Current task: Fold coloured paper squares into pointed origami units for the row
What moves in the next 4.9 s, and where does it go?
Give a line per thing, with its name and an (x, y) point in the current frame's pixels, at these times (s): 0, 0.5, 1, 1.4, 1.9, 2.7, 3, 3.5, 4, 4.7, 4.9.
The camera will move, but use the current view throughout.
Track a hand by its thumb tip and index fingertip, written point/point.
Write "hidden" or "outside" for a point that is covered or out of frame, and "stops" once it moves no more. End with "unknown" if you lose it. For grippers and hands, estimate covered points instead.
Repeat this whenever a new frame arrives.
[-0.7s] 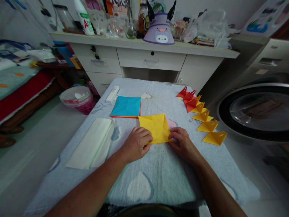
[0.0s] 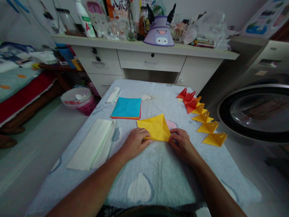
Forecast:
left hand: (151, 141)/(151, 140) (153, 145)/(155, 145) (150, 144)/(152, 144) (151, 139)/(147, 139) (149, 137)/(144, 140) (147, 140)/(146, 140) (150, 144)/(149, 146) (146, 136)/(144, 139) (145, 136)/(143, 140) (153, 147)/(157, 146) (157, 152)/(160, 142)
right hand: (170, 141)/(169, 142) (168, 143)/(163, 139) (167, 141)/(164, 143) (167, 141)/(167, 142) (168, 140)/(168, 142) stops

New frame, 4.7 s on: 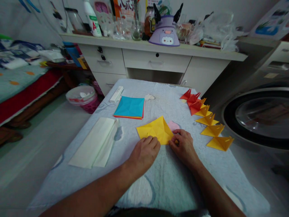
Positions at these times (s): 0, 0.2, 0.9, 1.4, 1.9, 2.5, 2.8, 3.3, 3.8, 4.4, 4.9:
yellow origami paper square: (156, 131) (155, 131) (155, 131) (156, 131) (156, 130) (156, 130) (156, 130) (155, 131) (155, 132) (154, 132) (156, 125)
left hand: (155, 148)/(159, 147) (159, 153)/(163, 144) (164, 159)/(166, 145) (165, 161)/(167, 145) (165, 160)/(167, 144) (165, 160)/(167, 145) (166, 160)/(166, 145) (154, 163)/(155, 146) (140, 150)/(140, 144) (142, 129)/(147, 122) (144, 127)/(141, 118)
right hand: (171, 140)/(171, 143) (171, 140)/(172, 143) (175, 141)/(174, 143) (179, 143)/(177, 137) (171, 141)/(176, 134) (180, 139)/(179, 127) (168, 143)/(163, 140) (169, 144)/(163, 141) (169, 146)/(162, 142) (160, 143)/(156, 132) (168, 142)/(162, 141)

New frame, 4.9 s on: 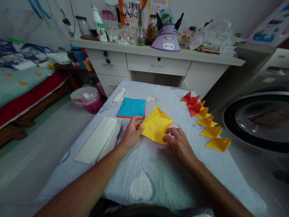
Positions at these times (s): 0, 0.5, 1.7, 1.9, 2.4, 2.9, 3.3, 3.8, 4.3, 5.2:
yellow origami paper square: (156, 125) (160, 124) (159, 130) (159, 132) (158, 134) (158, 132) (158, 131) (158, 133) stops
left hand: (145, 127)/(143, 119) (147, 129)/(144, 120) (145, 135)/(145, 117) (141, 138)/(155, 132) (150, 146)/(157, 148) (155, 144)/(154, 146) (155, 142)/(154, 142) (152, 145)/(157, 146) (156, 144)/(151, 147) (151, 143)/(148, 145)
right hand: (168, 142)/(162, 141) (174, 146)/(169, 144) (176, 145)/(171, 143) (177, 145)/(172, 144) (175, 146)/(171, 145) (174, 145)/(173, 145) (174, 143)/(174, 145) (170, 146)/(166, 143) (172, 145)/(170, 145) (173, 143)/(174, 145)

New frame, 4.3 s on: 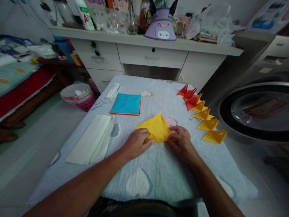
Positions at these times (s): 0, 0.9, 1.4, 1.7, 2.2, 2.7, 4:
left hand: (152, 140)/(147, 143) (148, 139)/(144, 141) (146, 138)/(143, 141) (146, 138)/(144, 140) (153, 144)/(161, 141) (159, 155)/(163, 143) (157, 146)/(159, 129)
right hand: (169, 140)/(167, 140) (170, 138)/(171, 140) (170, 138)/(171, 140) (170, 138)/(171, 140) (170, 138)/(171, 140) (174, 139)/(173, 140) (174, 139)/(173, 138)

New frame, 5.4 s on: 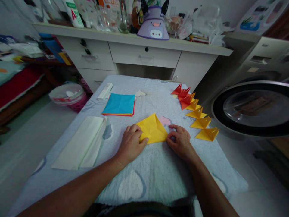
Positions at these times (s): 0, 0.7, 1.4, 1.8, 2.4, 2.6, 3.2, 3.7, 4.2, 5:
yellow origami paper square: (150, 129) (150, 129) (151, 129) (150, 129) (149, 129) (150, 129) (150, 130) (150, 130) (151, 129) (151, 118)
left hand: (146, 139)/(143, 140) (145, 136)/(142, 137) (144, 137)/(146, 125) (149, 145)/(158, 142) (150, 147)/(155, 143) (147, 149)/(149, 145) (134, 151)/(137, 149) (140, 145)/(144, 139) (142, 139)/(147, 130) (137, 133)/(142, 130)
right hand: (168, 138)/(167, 140) (169, 138)/(168, 140) (169, 138)/(168, 140) (170, 137)/(170, 137) (159, 138)/(166, 123) (161, 137)/(167, 122) (171, 137)/(172, 121) (176, 140)/(171, 125) (165, 124)/(163, 119) (166, 125)/(161, 124)

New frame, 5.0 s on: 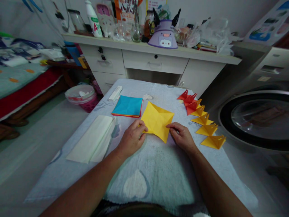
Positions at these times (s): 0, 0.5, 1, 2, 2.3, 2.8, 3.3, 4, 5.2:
yellow origami paper square: (157, 121) (157, 124) (156, 124) (158, 127) stops
left hand: (143, 134)/(148, 132) (149, 138)/(151, 130) (151, 140)/(153, 141) (141, 134)/(145, 134) (140, 135)/(143, 134) (142, 133)/(143, 134) (142, 132)/(142, 133) (141, 131)/(142, 134) (157, 149)/(157, 139)
right hand: (171, 129)/(166, 128) (166, 132)/(163, 132) (163, 135)/(161, 131) (161, 146)/(160, 145) (161, 149)/(162, 149) (164, 137)/(163, 136) (165, 135)/(169, 139) stops

